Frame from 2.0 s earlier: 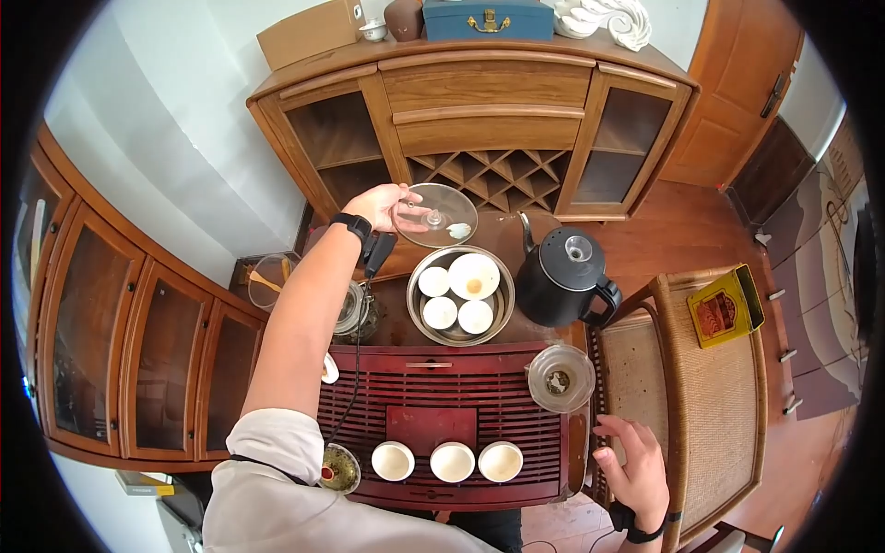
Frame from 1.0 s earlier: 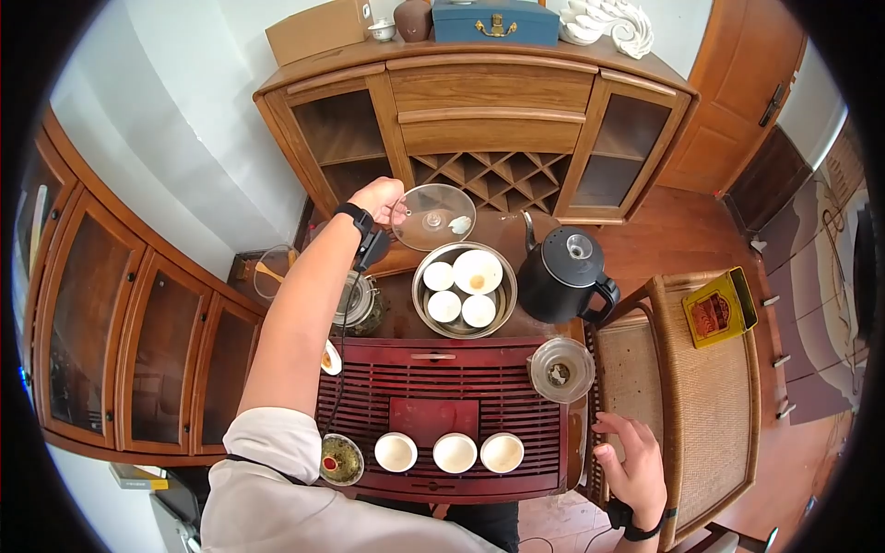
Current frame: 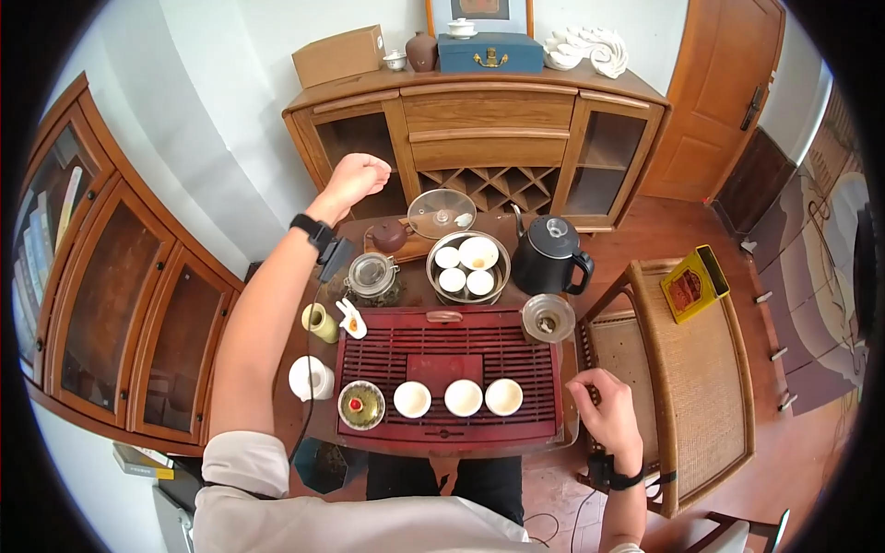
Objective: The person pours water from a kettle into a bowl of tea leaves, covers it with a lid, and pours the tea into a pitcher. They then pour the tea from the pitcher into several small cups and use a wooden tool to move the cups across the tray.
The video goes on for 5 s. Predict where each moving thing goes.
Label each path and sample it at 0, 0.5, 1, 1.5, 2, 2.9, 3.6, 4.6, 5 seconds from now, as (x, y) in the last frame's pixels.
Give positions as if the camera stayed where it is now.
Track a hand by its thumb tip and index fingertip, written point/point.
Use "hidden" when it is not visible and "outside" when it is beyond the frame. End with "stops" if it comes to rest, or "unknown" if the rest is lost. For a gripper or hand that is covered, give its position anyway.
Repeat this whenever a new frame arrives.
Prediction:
small white teacup: (447, 257) (447, 257) (447, 257) (450, 258) (449, 257) (434, 257) (398, 333) (401, 345) (401, 346)
left hand: (385, 171)/(389, 175) (342, 367)/(338, 377) (372, 315)/(369, 309) (441, 270)/(447, 246) (434, 270)/(448, 248) (418, 268)/(437, 242) (390, 354)/(393, 327) (394, 359)/(395, 320) (441, 300)/(432, 273)
right hand: (575, 386)/(579, 383) (543, 411)/(553, 416) (534, 389)/(542, 403) (530, 392)/(541, 401) (506, 406)/(526, 378) (511, 411)/(531, 387) (527, 403)/(543, 384) (539, 396)/(549, 384) (538, 397)/(549, 386)

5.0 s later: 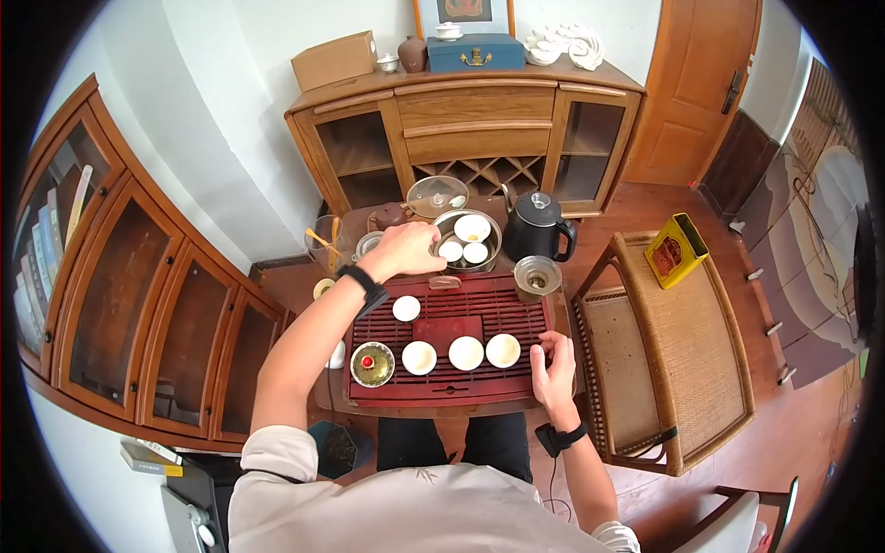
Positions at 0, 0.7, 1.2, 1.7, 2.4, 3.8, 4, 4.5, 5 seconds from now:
small white teacup: (451, 252) (451, 255) (454, 240) (459, 305) stops
small white teacup: (474, 252) (474, 252) (474, 252) (474, 252) (474, 252) (498, 301) stops
left hand: (441, 263)/(432, 243) (458, 263)/(447, 244) (457, 253)/(436, 239) (450, 320)/(448, 299) (464, 284)/(463, 263) (485, 320)/(485, 290) (489, 320)/(489, 289) (495, 325)/(492, 293) (469, 319)/(469, 285)

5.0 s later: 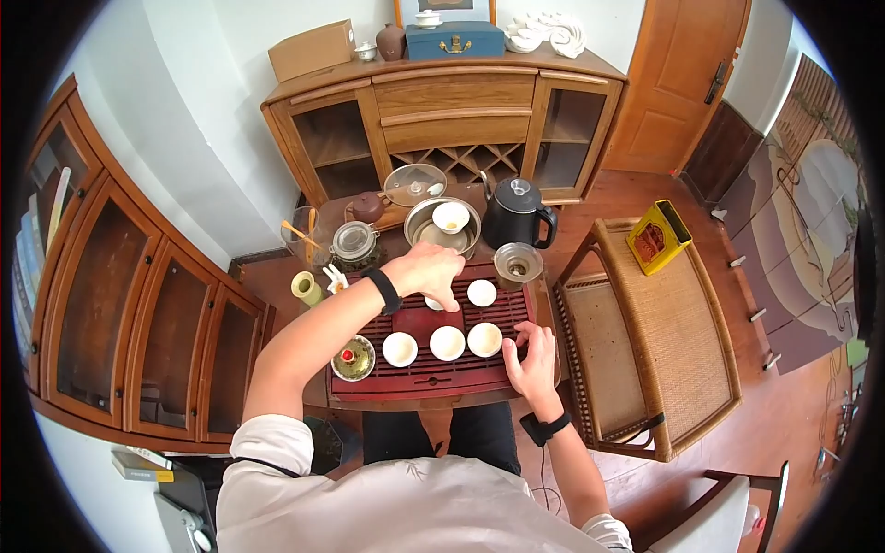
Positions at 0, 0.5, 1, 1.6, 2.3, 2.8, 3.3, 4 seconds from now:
left hand: (449, 309)/(449, 274) (430, 311)/(422, 290) (446, 309)/(440, 280) (471, 309)/(465, 284) (376, 284)/(369, 280) (352, 299)/(349, 299) (328, 324)/(315, 336) (379, 318)/(384, 295)

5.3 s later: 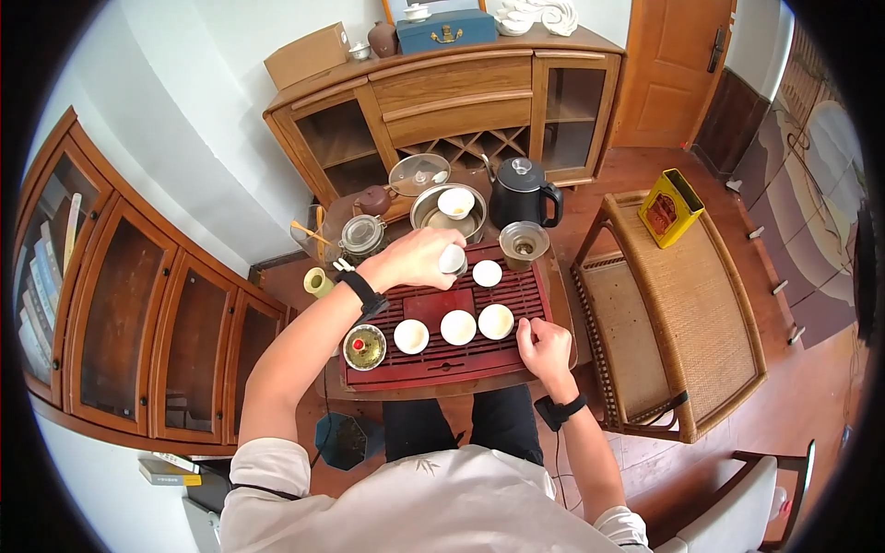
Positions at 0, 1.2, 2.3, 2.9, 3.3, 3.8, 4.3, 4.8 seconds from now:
small white teacup: (451, 259) (466, 249) (426, 202) (427, 201) (435, 212) (440, 222) (439, 222) (459, 215)
small white teacup: (454, 267) (469, 257) (428, 208) (430, 207) (437, 217) (442, 228) (440, 230) (434, 229)
small white teacup: (487, 274) (471, 263) (431, 215) (431, 215) hidden hidden hidden hidden
left hand: (449, 281)/(459, 248) (466, 276)/(461, 230) (423, 223)/(429, 192) (423, 217)/(433, 184) (430, 226)/(443, 195) (434, 237)/(445, 210) (432, 236)/(444, 214) (452, 232)/(468, 209)

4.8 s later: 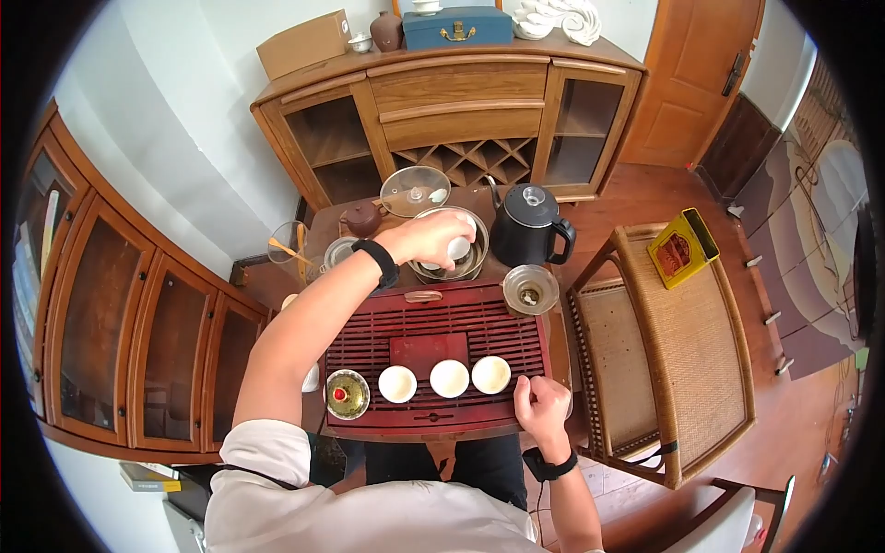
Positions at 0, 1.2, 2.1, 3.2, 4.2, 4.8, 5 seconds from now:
folded brown tea cloth: (423, 296) (423, 296) (423, 296) (387, 322) (375, 336) (403, 331) (400, 290)
left hand: (449, 267)/(469, 242) (449, 267)/(479, 244) (394, 451)/(378, 425) (405, 416)/(372, 384) stops

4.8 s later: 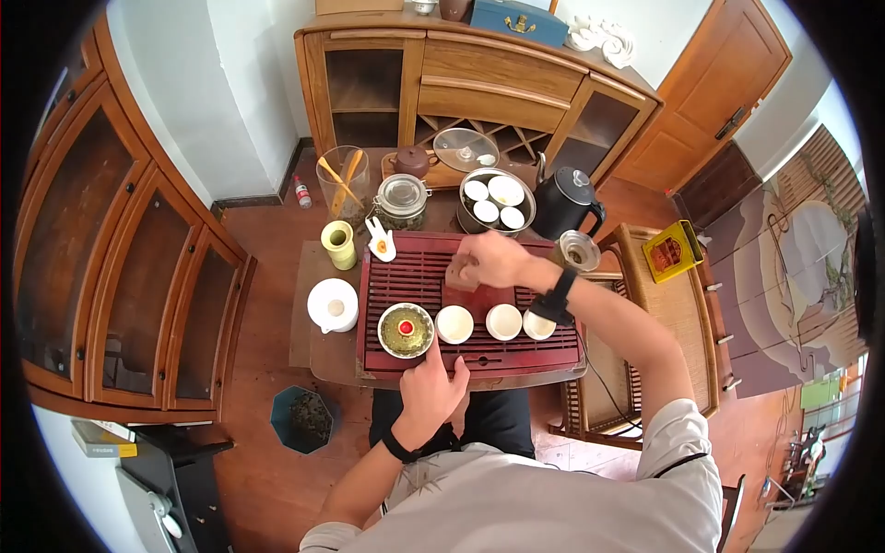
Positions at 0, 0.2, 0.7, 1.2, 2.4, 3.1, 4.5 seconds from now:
folded brown tea cloth: (462, 272) (465, 233) (481, 253) (491, 273) (518, 284) (520, 256) (465, 256)
right hand: (466, 274)/(462, 260) (468, 239)/(472, 232) (486, 251)/(485, 241) (499, 278)/(497, 267) (523, 285)/(524, 272) (527, 265)/(530, 262) (477, 262)/(479, 258)

